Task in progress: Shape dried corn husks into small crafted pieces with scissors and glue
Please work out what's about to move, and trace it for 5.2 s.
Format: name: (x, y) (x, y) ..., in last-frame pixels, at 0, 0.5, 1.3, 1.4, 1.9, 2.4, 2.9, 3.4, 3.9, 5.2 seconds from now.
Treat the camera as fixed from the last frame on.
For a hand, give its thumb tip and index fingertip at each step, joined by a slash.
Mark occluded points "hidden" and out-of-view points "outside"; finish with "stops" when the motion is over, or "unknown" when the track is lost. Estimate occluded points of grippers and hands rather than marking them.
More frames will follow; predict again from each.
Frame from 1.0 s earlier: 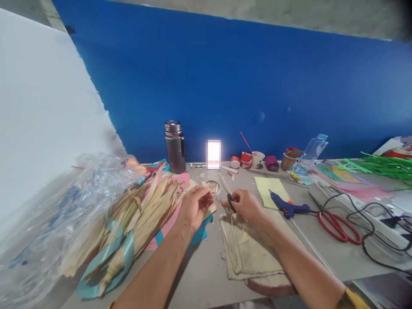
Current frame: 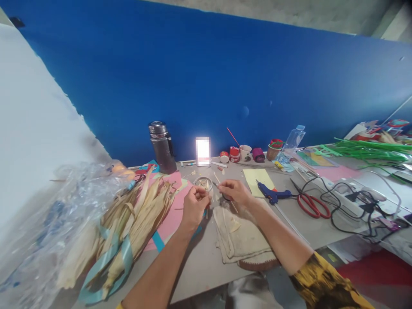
small corn husk piece: (207, 190) (201, 188) (217, 177) (218, 179) (222, 183) (223, 185) (223, 189) (219, 187) (218, 186) (217, 181)
left hand: (213, 195)/(204, 194) (204, 190)/(206, 192) (213, 185)/(212, 190) (214, 187)/(214, 193) (218, 190)/(217, 196) (219, 193)/(221, 194) (226, 195)/(222, 199) (220, 190)/(218, 194) (222, 191)/(220, 194) (214, 185)/(214, 187)
right hand: (219, 188)/(220, 191) (223, 184)/(225, 190) (225, 182)/(228, 186) (224, 182)/(226, 186) (221, 190)/(221, 190) (222, 190)/(224, 192) (221, 195)/(223, 195) (223, 184)/(222, 185) (222, 186)/(220, 187) (226, 187)/(225, 188)

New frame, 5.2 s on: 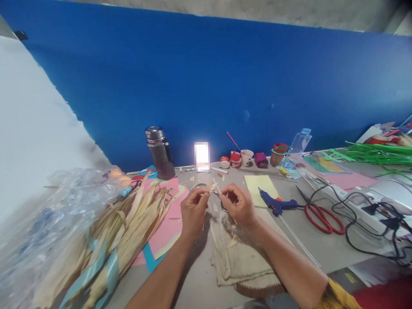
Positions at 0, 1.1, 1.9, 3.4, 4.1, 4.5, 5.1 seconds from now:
small corn husk piece: (213, 189) (214, 192) (209, 192) (219, 200) stops
left hand: (209, 193)/(209, 195) (208, 196)/(210, 200) (210, 198)/(208, 202) (223, 201)/(218, 208) (219, 198)/(216, 206) (223, 201)/(221, 207) (220, 198)/(214, 205)
right hand: (222, 196)/(221, 197) (219, 200)/(217, 205) (224, 194)/(224, 194) (220, 201)/(225, 199) (222, 198)/(225, 197) (220, 199)/(224, 198) (224, 195)/(227, 195)

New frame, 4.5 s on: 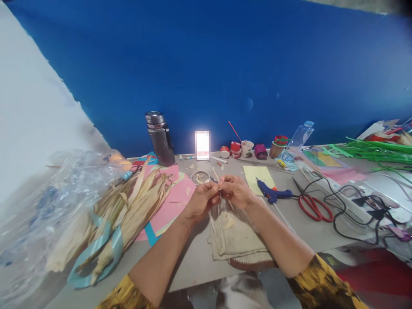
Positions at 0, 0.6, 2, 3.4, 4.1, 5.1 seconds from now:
small corn husk piece: (219, 186) (218, 184) (206, 176) (212, 178) (215, 178) (208, 181)
left hand: (221, 187)/(219, 193) (218, 184)/(212, 191) (205, 180)/(205, 182) (214, 180)/(210, 183) (218, 184)/(215, 185) (214, 185)/(211, 186)
right hand: (218, 185)/(222, 185) (222, 181)/(225, 182) (223, 177)/(224, 176) (217, 184)/(216, 177) (220, 181)/(217, 183) (219, 181)/(218, 185)

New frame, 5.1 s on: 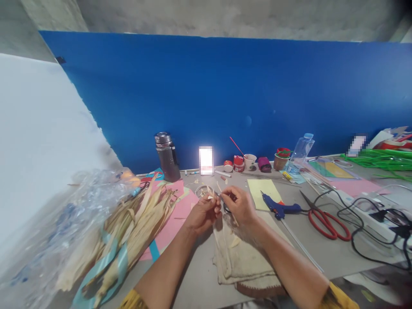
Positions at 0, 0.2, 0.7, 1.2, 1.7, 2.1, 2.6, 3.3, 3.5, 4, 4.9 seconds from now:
small corn husk piece: (212, 196) (213, 196) (219, 192) (213, 193) (216, 196) (230, 201) (254, 209) (246, 192) (245, 191) (247, 196) (248, 198)
blue hot glue gun: (277, 208) (277, 208) (277, 208) (277, 208) (277, 208) (277, 208) (277, 208) (280, 203) (287, 213) (277, 225) (272, 225)
left hand: (217, 199)/(215, 201) (216, 199)/(214, 201) (221, 199)/(216, 202) (216, 200)/(212, 202) (215, 204)/(214, 208) (209, 201)/(211, 203) (256, 217)/(253, 208) (250, 194)/(244, 192) (250, 193)/(244, 192) (245, 194)/(241, 197) (249, 197)/(245, 199)
right hand: (223, 196)/(222, 199) (221, 198)/(221, 202) (224, 195)/(222, 199) (257, 175)/(256, 175) (273, 193)/(274, 196) (264, 210)/(264, 213) (265, 214)/(256, 210) (293, 210)/(282, 201) (294, 223)/(285, 211) (274, 235)/(279, 234) (269, 236)/(278, 236)

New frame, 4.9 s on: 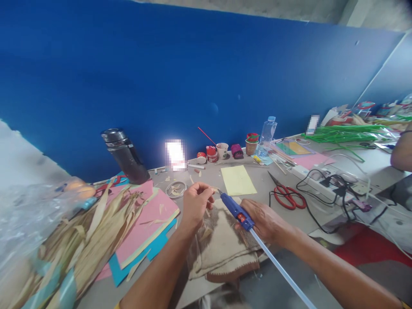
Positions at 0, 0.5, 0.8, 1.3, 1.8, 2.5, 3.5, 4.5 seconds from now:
small corn husk piece: (214, 190) (214, 190) (214, 190) (208, 184) (186, 184) (187, 192) (187, 184) (184, 187)
blue hot glue gun: (237, 212) (237, 211) (237, 211) (243, 190) (242, 191) stops
left hand: (214, 189)/(211, 192) (214, 189)/(211, 192) (215, 190)/(211, 192) (209, 185)/(203, 187) (188, 183)/(185, 185) (190, 195)/(191, 194) (189, 194)/(186, 192) (188, 192)/(184, 196)
right hand: (235, 222)/(244, 221) (238, 219)/(245, 219) (238, 219)/(244, 219) (251, 199)/(246, 191) unknown

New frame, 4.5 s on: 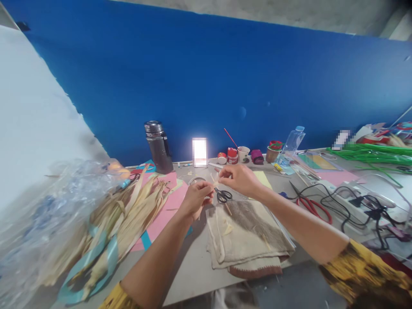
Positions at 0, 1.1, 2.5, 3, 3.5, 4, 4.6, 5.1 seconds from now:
left hand: (218, 186)/(212, 189) (214, 193)/(211, 193) (211, 181)/(207, 181) (212, 181)/(209, 183) (213, 183)/(209, 183) (214, 184)/(210, 179) (217, 186)/(214, 184) (217, 187)/(212, 189)
right hand: (223, 180)/(222, 182) (211, 192)/(214, 192) (219, 180)/(223, 182) (216, 181)/(220, 185) (219, 179)/(218, 183) (219, 179)/(220, 185) (220, 180)/(221, 187) (216, 184)/(216, 187)

